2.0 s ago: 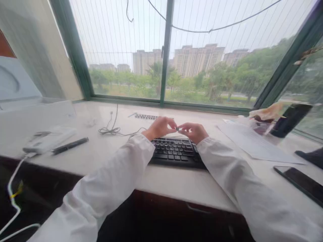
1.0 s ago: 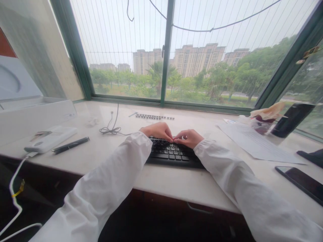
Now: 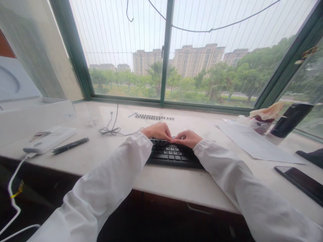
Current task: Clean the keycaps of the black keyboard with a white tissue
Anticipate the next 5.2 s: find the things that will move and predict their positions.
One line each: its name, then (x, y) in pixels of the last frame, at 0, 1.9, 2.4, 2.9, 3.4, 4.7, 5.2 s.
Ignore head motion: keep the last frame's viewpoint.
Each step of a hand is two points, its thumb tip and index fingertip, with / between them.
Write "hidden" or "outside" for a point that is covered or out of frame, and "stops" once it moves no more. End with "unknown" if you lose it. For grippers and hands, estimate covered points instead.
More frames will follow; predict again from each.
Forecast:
white tissue: hidden (201, 135) (200, 124) (190, 129) (191, 124) (178, 126) (181, 130)
left hand: (173, 142)/(171, 140) (162, 130)/(161, 130) (154, 125)/(153, 124) (158, 120)/(156, 119) (160, 119)/(160, 118) (178, 128)/(176, 127) (180, 131)/(181, 128)
right hand: (173, 141)/(175, 142) (206, 128)/(215, 132) (200, 125)/(200, 126) (193, 126)/(195, 127) (192, 126)/(194, 125) (179, 125)/(179, 128) (179, 127)/(180, 130)

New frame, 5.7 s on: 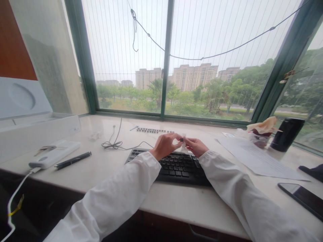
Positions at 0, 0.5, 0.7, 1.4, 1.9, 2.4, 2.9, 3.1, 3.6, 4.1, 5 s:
white tissue: (184, 145) (183, 144) (184, 144) (184, 143) (184, 145) (183, 145) (185, 144) (182, 144) (185, 145) (185, 145) (201, 134)
black keycap: (182, 140) (181, 140) (181, 140) (182, 138) (180, 139) (181, 139) (181, 138) (180, 140) (182, 141) (182, 141) (174, 143)
left hand: (181, 142)/(181, 140) (182, 143)/(181, 140) (182, 142)/(181, 140) (183, 141)/(181, 138) (182, 141)/(181, 140) (183, 141)/(182, 139) (183, 140)/(181, 138) (182, 140)/(178, 140) (183, 141)/(182, 141) (184, 144)/(183, 140) (175, 144)/(174, 143)
right hand: (183, 138)/(177, 141) (180, 140)/(178, 141) (181, 140)/(179, 141) (183, 137)/(179, 138) (181, 138)/(180, 142) (182, 138)/(179, 139) (186, 133)/(182, 138) (183, 137)/(180, 140) (181, 139)/(178, 143) (181, 140)/(180, 145) (197, 133)/(198, 131)

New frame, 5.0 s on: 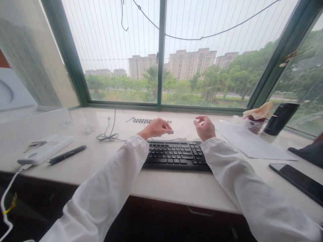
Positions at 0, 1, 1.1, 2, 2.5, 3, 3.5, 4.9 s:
white tissue: (198, 122) hidden hidden hidden hidden hidden (194, 136) (194, 136)
black keycap: (172, 132) (174, 132) (173, 132) (166, 143) stops
left hand: (173, 133)/(172, 132) (176, 132)/(174, 132) (175, 133)/(173, 133) (168, 145)/(164, 145) stops
right hand: (195, 121)/(196, 119) (174, 135)/(174, 133) (173, 134)/(173, 134) (168, 144)/(168, 144) (170, 140)/(170, 142) (171, 140)/(171, 142) (168, 143)/(169, 144) (167, 144)/(168, 145)

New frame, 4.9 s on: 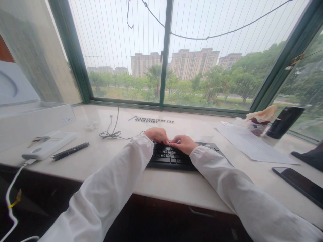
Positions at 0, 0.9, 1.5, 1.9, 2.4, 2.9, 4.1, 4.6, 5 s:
white tissue: (198, 136) (198, 136) (198, 136) (198, 136) (210, 130) (201, 131) (192, 127) (183, 127) (184, 132)
left hand: (169, 145)/(166, 145) (169, 145)/(164, 144) (164, 135)/(162, 135) (156, 132)/(156, 131) (153, 130)/(152, 129) (157, 123)/(156, 122) (183, 126)/(183, 125) (180, 131)/(179, 127) (182, 131)/(182, 128)
right hand: (170, 144)/(171, 145) (170, 145)/(173, 147) (187, 133)/(188, 134) (214, 128)/(222, 133) (206, 130)/(208, 130) (198, 128)/(197, 130) (190, 127)/(188, 132) (184, 124)/(180, 134) (182, 128)/(180, 129)

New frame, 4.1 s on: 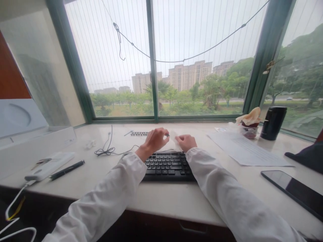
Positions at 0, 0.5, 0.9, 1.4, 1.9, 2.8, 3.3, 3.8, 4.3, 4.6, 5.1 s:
white tissue: (174, 137) (145, 138) (137, 143) (133, 147) (142, 146) (145, 146) (147, 146) (142, 145) (146, 145) (144, 145) (144, 144)
black keycap: (167, 136) (164, 140) (166, 139) (167, 142) (166, 141) (166, 138) stops
left hand: (168, 137)/(168, 135) (165, 142)/(165, 138) (167, 141)/(167, 139) (168, 144)/(168, 141) (169, 143)/(167, 140) (167, 140)/(167, 138) (167, 142)/(167, 138) (167, 139)/(166, 135) (168, 141)/(168, 139) (168, 139)/(168, 139) (168, 137)/(167, 139)
right hand: (176, 137)/(176, 142) (168, 134)/(168, 144) (166, 139)/(167, 140) (165, 142)/(167, 143) (166, 141)/(166, 142) (167, 138)/(165, 140) (167, 138)/(167, 139) stops

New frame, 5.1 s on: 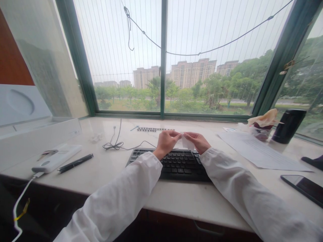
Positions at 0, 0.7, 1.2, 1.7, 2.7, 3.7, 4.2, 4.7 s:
black keycap: (182, 134) (182, 134) (182, 134) (181, 135) (179, 136) (171, 144) (170, 147) (166, 152)
left hand: (184, 135)/(182, 136) (182, 135)/(182, 135) (182, 136)/(180, 134) (181, 137)/(183, 136) (181, 138)/(181, 135) (170, 147)/(173, 141) (169, 149)/(170, 146) (166, 153)/(166, 151)
right hand: (184, 134)/(180, 134) (184, 133)/(181, 135) (183, 135)/(181, 136) (181, 136)/(181, 140) (187, 134)/(188, 139) (173, 147)/(171, 143) (171, 149)/(171, 148) (167, 154)/(168, 153)

